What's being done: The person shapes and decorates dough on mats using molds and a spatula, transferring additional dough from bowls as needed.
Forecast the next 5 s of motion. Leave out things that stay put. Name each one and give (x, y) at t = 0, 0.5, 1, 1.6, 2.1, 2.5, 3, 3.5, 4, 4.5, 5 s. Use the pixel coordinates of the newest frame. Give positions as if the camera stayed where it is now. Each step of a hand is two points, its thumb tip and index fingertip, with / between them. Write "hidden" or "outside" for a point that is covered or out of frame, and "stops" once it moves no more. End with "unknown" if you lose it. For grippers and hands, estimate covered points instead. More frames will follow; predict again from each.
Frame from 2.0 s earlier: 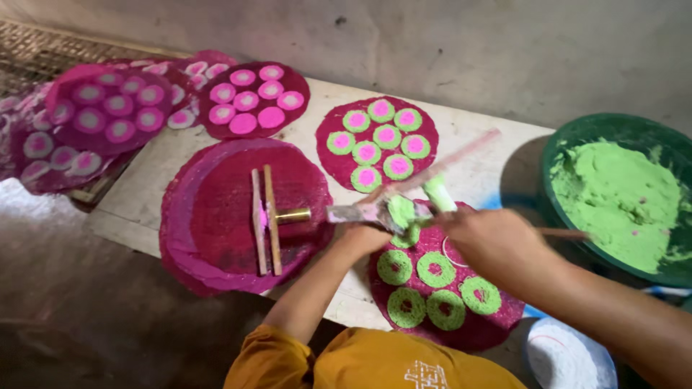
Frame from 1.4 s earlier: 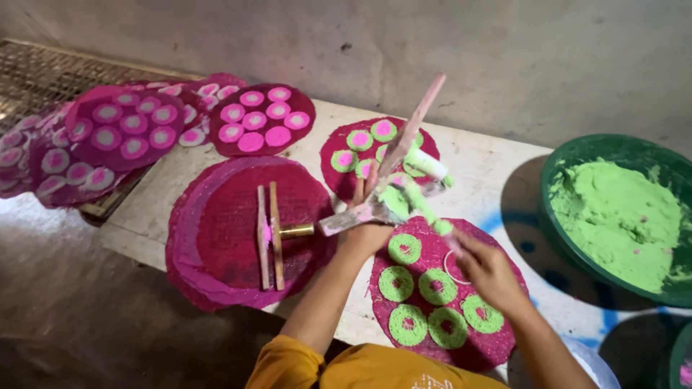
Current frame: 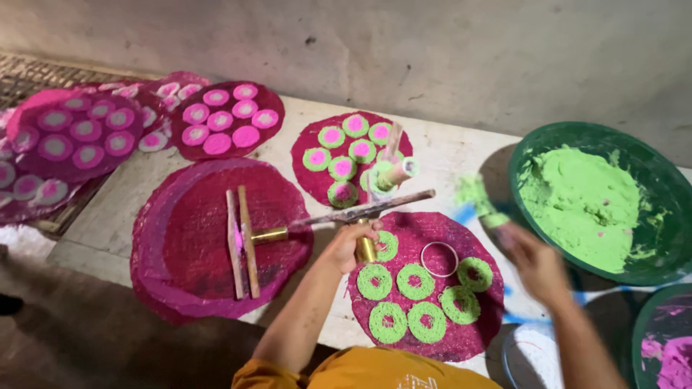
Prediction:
wooden press with green dough: (376, 200) (473, 250) (419, 307) (484, 253) (510, 249) (524, 248) (515, 249) (543, 255) (535, 252) (474, 282) (448, 270)
wooden spatula with green dough: (497, 221) (614, 252) stops
red mesh mat with green dough rings: (426, 285) (426, 285) (426, 285) (426, 285) (426, 285) (425, 280) (407, 266) (396, 273) (415, 293) stops
left hand: (376, 236)/(383, 224) (432, 296)/(454, 274) (421, 319)/(419, 301) (356, 295)/(345, 281) (345, 285)/(343, 287) (358, 300)/(352, 297) (358, 246)/(368, 238) (486, 283)/(486, 280) (489, 327)/(491, 328) (404, 224)/(427, 212) (376, 223)/(394, 228)
right hand: (513, 247)/(509, 229) (532, 243)/(541, 181) (438, 318)/(438, 271) (473, 323)/(467, 284) (490, 313)/(484, 276) (491, 307)/(490, 275) (490, 302)/(488, 270) (517, 307)/(514, 276) (543, 312)/(519, 283) (520, 295)/(500, 323) (481, 276)/(498, 318)

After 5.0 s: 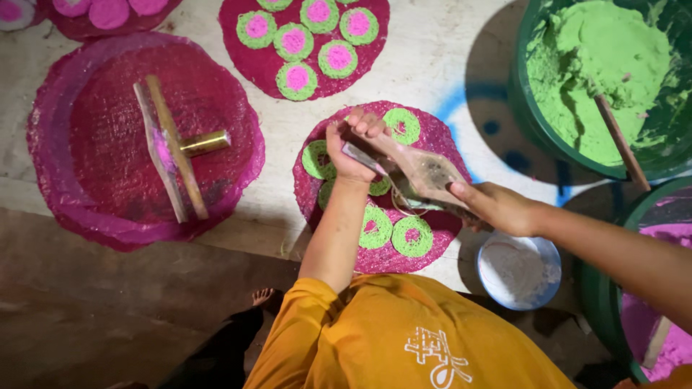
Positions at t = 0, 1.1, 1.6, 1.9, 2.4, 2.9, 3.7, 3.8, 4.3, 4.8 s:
wooden press with green dough: (419, 178) (435, 183) (529, 180) (549, 179) (533, 170) (472, 137) (525, 156) (545, 161) (538, 157) (522, 156)
thin white ring mold: (411, 198) (411, 198) (418, 195) (438, 171) (441, 155) (439, 160) stops
left hand: (330, 122)/(353, 128) (373, 127)/(398, 132) (405, 220)/(430, 164) (423, 200)/(439, 143) (418, 159)/(424, 146) (386, 61)/(413, 77) (318, 156)/(314, 140) (303, 179)/(295, 163) (294, 200)/(284, 182) (289, 199)/(281, 183)
right hand: (458, 185)/(471, 225) (482, 194)/(491, 226) (586, 219)/(528, 233) (607, 222)/(538, 224) (584, 203)/(525, 212) (510, 142)/(516, 189) (562, 204)/(502, 204) (573, 208)/(506, 201) (563, 212)/(497, 195) (545, 204)/(488, 191)

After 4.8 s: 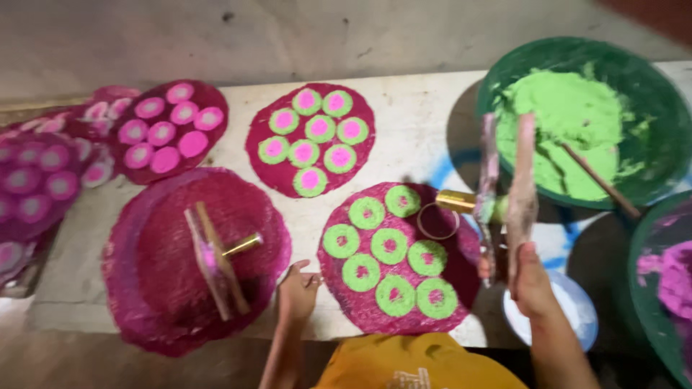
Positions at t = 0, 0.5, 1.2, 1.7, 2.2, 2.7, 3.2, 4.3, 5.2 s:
wooden press with green dough: (503, 205) (496, 198) (499, 202) (497, 205) (498, 202) (485, 194) (479, 171) (522, 160) (501, 170)
red mesh mat with green dough rings: (399, 259) (399, 259) (397, 252) (393, 253) (381, 248) (377, 246) (377, 246) (385, 243) (413, 251)
left hand: (313, 275)/(306, 261) (319, 271)/(319, 268) (323, 268)/(317, 265) (315, 245)/(313, 246) (308, 249)/(297, 241) (317, 275)/(309, 272) (318, 278)/(304, 262) (449, 195)/(448, 190) (343, 259)/(335, 251)
right hand: (534, 243)/(485, 240) (527, 240)/(483, 236) (530, 242)/(483, 237) (531, 242)/(482, 241) (536, 239)/(488, 240) (519, 231)/(471, 230) (450, 226)/(467, 190) (484, 218)/(495, 205) (466, 227)/(477, 212)

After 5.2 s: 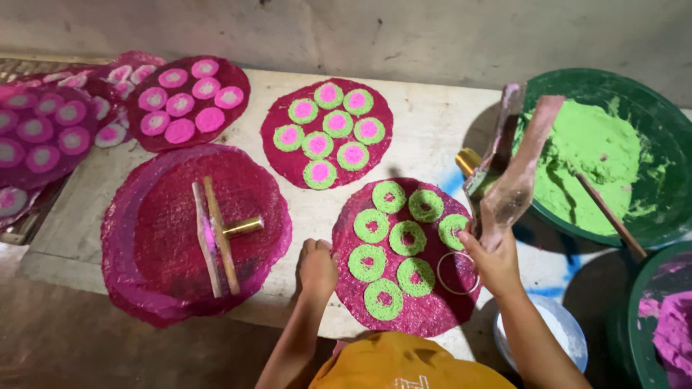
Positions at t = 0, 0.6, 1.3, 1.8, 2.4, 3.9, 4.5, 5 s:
wooden press with green dough: (503, 184) (442, 242) (438, 261) (451, 256) (471, 272) (435, 149) (446, 141) (446, 141)
wooden press with pink dough: (217, 234) (217, 234) (217, 234) (217, 234) (217, 234) (211, 241) (354, 223) (356, 227)
red mesh mat with green dough rings: (407, 257) (389, 245) stops
left hand: (335, 256)/(328, 247) (345, 185)/(392, 170) (365, 211)/(382, 222) (384, 212)/(393, 223) (403, 236)/(424, 238) (228, 249)/(193, 236) (335, 230)/(350, 187) (297, 186)/(308, 191)
right hand: (462, 236)/(474, 223) (495, 261)/(482, 294) (471, 268)/(483, 300) (480, 264)/(489, 278) (516, 281)/(524, 311) (438, 181)/(461, 168) (407, 234)/(371, 272) (386, 225)/(397, 260)

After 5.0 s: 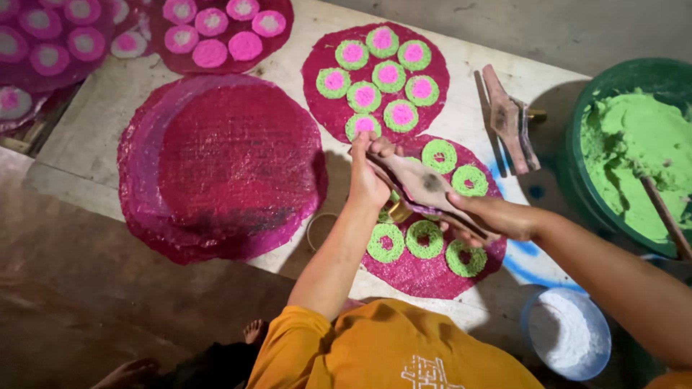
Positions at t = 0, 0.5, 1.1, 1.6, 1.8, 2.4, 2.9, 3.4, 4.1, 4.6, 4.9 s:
wooden press with pink dough: (422, 189) (406, 176) (403, 174) (418, 167) (455, 155) (527, 364) (584, 303) (465, 201) (402, 176) (417, 161) (465, 177)
left hand: (363, 132)/(371, 139) (344, 129)/(354, 146) (349, 131)/(354, 147) (380, 184)/(375, 172) (391, 195)/(397, 168) (449, 313)/(461, 315) (522, 292)/(546, 301) (452, 242)/(452, 229) (405, 212)/(406, 204) (419, 196)/(417, 187) (468, 192)/(463, 175)
right hand: (454, 193)/(453, 232) (432, 177)/(443, 209) (426, 184)/(435, 198) (446, 181)/(439, 190) (467, 187)/(461, 184) outside/(556, 388) outside outside outside outside outside

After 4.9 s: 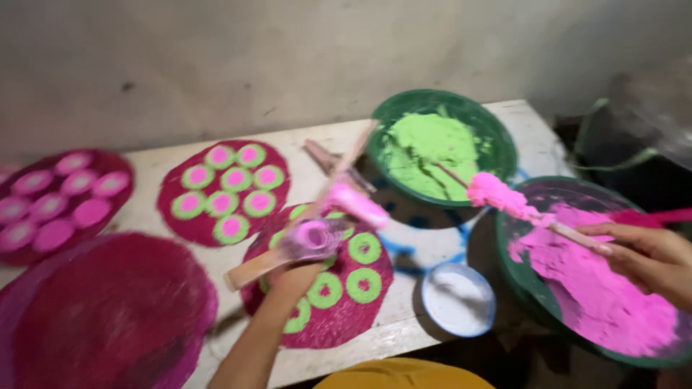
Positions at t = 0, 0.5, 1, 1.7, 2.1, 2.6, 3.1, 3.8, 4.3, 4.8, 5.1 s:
wooden press with pink dough: (316, 229) (327, 263) (271, 257) (260, 250) (292, 280) (290, 276) (260, 268) (261, 254) (269, 230) (382, 267) (351, 308)
wooden spatula with pink dough: (551, 225) (359, 262) (292, 254) (302, 274) (314, 283) (318, 275) (289, 274) (282, 273) (323, 270) (549, 291) (549, 291)
left hand: (328, 240)/(320, 229) (328, 284)/(316, 255) (277, 271)/(269, 263) (264, 262)/(239, 231) (295, 293)/(293, 281) (297, 286)/(293, 267) (279, 274)/(270, 247) (261, 256)/(247, 241) (278, 244)/(261, 217) (369, 311)/(382, 295) (354, 339)/(350, 321)
right hand: (598, 249)/(577, 237) (392, 265)/(376, 255) (339, 273)/(323, 250) (336, 284)/(323, 266) (316, 295)/(297, 284) (320, 287)/(309, 278) (353, 266)/(325, 258) (316, 287)/(298, 264) (370, 288)/(360, 267) (469, 250)/(466, 198) (385, 277)/(383, 212)

